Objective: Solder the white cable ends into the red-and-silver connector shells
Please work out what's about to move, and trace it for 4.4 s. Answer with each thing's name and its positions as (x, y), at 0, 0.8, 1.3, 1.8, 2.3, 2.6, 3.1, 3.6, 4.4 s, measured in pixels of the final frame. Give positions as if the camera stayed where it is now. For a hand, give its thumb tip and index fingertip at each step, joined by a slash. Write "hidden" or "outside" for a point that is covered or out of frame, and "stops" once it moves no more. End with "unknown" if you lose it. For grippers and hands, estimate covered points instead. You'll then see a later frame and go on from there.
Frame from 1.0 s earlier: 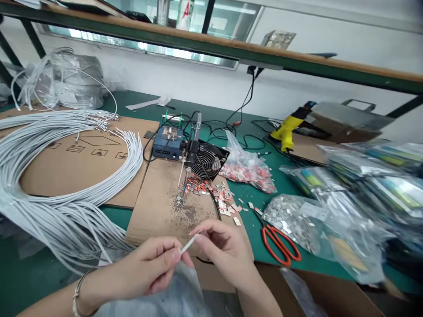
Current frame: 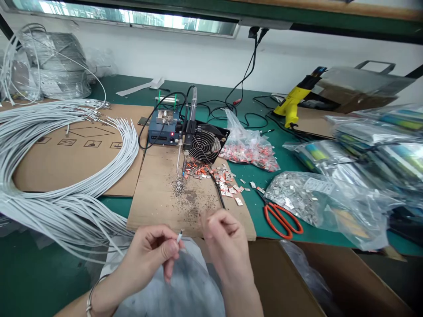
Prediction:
white cable: (178, 239) (181, 247) (184, 245) (184, 243) (184, 242) (188, 242) (160, 221) (142, 218) (147, 207)
red-and-silver connector shell: hidden hidden hidden hidden hidden hidden hidden (236, 199) (188, 180)
left hand: (183, 239)/(182, 252) (187, 254)/(187, 252) (181, 247)/(186, 258) (178, 247)/(191, 247) (176, 247)/(188, 245) (182, 249)/(192, 250) (160, 221)/(164, 222) (174, 192)/(175, 194) (180, 182)/(183, 187)
right hand: (207, 219)/(208, 235) (189, 235)/(192, 251) (205, 237)/(205, 237) (189, 232)/(199, 247) (189, 238)/(188, 241) (192, 238)/(195, 247) (237, 199)/(236, 199) (238, 198)/(238, 203) (185, 181)/(185, 179)

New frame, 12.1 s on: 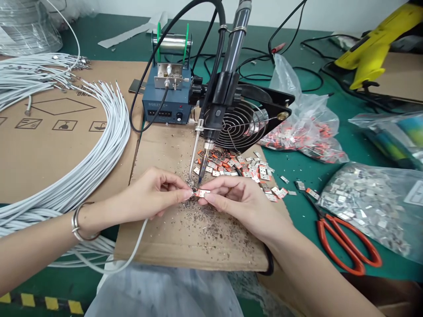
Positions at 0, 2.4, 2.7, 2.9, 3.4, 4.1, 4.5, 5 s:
red-and-silver connector shell: (203, 194) (174, 235) stops

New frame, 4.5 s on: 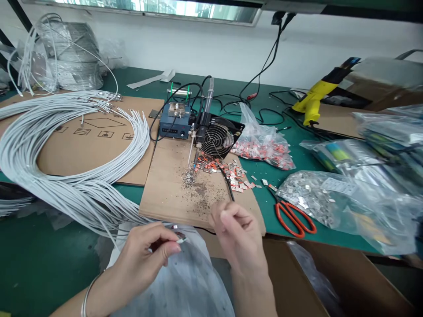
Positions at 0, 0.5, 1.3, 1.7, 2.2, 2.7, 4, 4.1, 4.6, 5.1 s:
white cable: (180, 241) (177, 236) (174, 253) (180, 243) (179, 235) (162, 223) (153, 198) (155, 198) (157, 195) (158, 195)
red-and-silver connector shell: hidden hidden hidden hidden hidden hidden (203, 180) (199, 175) (198, 171) (198, 170)
left hand: (179, 242)/(179, 250) (178, 238)/(179, 242) (176, 247)/(167, 268) (180, 238)/(181, 253) (178, 236)/(182, 244) (165, 223)/(162, 224) (190, 176)/(191, 182) (191, 176)/(192, 182) (193, 172)/(194, 180) (194, 171)/(194, 178)
right hand: (218, 214)/(223, 230) (179, 232)/(182, 244) (175, 249)/(176, 257) (208, 224)/(206, 235) (182, 231)/(183, 238) (220, 202)/(216, 195) (201, 176)/(206, 180) (198, 173)/(200, 176) (198, 170)/(198, 172) (198, 169)/(199, 171)

